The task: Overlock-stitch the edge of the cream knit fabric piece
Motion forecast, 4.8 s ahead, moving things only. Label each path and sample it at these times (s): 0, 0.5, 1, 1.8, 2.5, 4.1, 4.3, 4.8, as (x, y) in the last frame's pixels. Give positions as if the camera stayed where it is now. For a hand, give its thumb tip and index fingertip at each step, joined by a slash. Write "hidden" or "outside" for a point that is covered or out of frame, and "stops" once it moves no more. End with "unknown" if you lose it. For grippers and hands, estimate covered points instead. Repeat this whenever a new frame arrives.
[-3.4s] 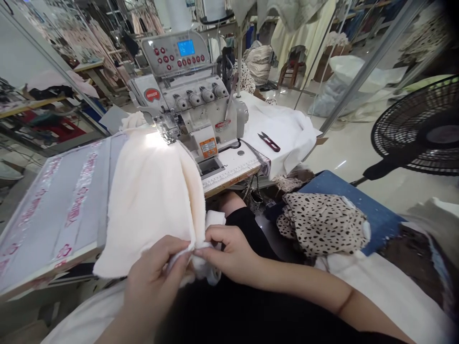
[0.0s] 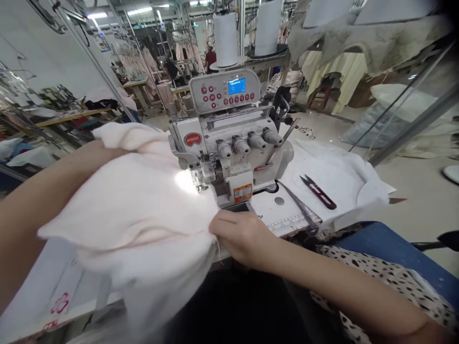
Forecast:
cream fabric piece with leopard-print panel: (136, 210) (162, 218) (171, 240) (185, 244) (177, 249) (164, 239) (168, 242) (171, 222)
right hand: (225, 229)/(219, 240) (202, 244)/(204, 223) (182, 312)/(172, 272) (213, 244)/(221, 250) (209, 236)/(223, 242) (222, 268)/(216, 244) (210, 268)/(200, 270) (214, 253)/(215, 231)

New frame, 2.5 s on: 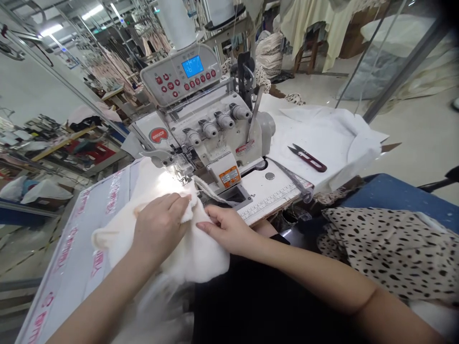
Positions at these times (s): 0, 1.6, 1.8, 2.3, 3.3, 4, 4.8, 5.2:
cream fabric piece with leopard-print panel: (169, 244) (152, 238) (153, 240) (155, 222) (145, 210) (153, 264) (167, 269) (165, 291)
left hand: (184, 207)/(188, 203) (147, 328)/(161, 298) (174, 305)/(180, 296) (179, 250)/(187, 231) (179, 223)/(186, 208) (162, 309)/(175, 290) (195, 339)/(201, 326) outside
right hand: (200, 226)/(214, 228) (215, 252)/(206, 231) (198, 254)/(189, 258) (204, 240)/(205, 220) (189, 253)/(191, 241) outside outside outside

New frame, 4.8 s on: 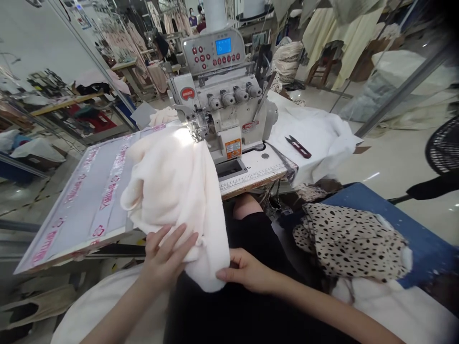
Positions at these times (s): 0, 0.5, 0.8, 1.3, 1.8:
left hand: (190, 246)/(196, 236) (197, 271)/(209, 263) (204, 269)/(216, 264) (207, 279)/(222, 279) (206, 276)/(220, 274)
right hand: (220, 279)/(208, 272) (217, 300)/(216, 281) (221, 299)/(223, 293) (230, 280)/(232, 287) (229, 272)/(233, 287)

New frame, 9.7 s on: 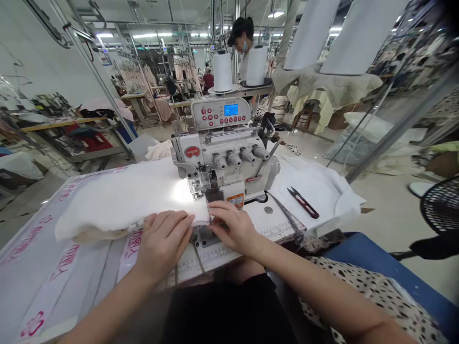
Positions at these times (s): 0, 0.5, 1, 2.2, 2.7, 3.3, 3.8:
cream fabric piece with leopard-print panel: (131, 199) (131, 198) (132, 199) (130, 199) (121, 197) (112, 202) (52, 265)
left hand: (188, 223)/(194, 217) (193, 222)/(198, 212) (192, 219)/(199, 214) (180, 226)/(192, 216) (184, 193)/(186, 200) (89, 205)/(103, 200) outside
right hand: (213, 225)/(208, 214) (209, 221)/(204, 217) (209, 221)/(203, 220) (214, 222)/(204, 226) (224, 223)/(216, 219) (225, 225)/(222, 230) (225, 228)/(223, 231)

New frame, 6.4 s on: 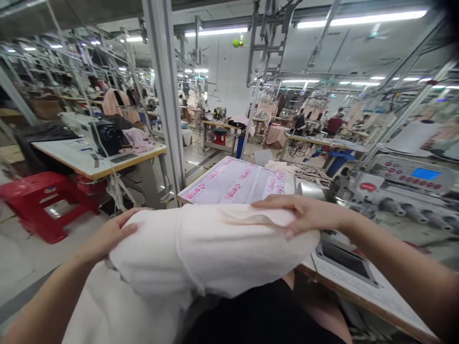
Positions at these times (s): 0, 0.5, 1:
cream fabric piece with leopard-print panel: (204, 247) (134, 273) outside
left hand: (138, 225)/(145, 211) outside outside
right hand: (279, 232)/(256, 213) (250, 221)/(256, 221) (178, 221)/(175, 214)

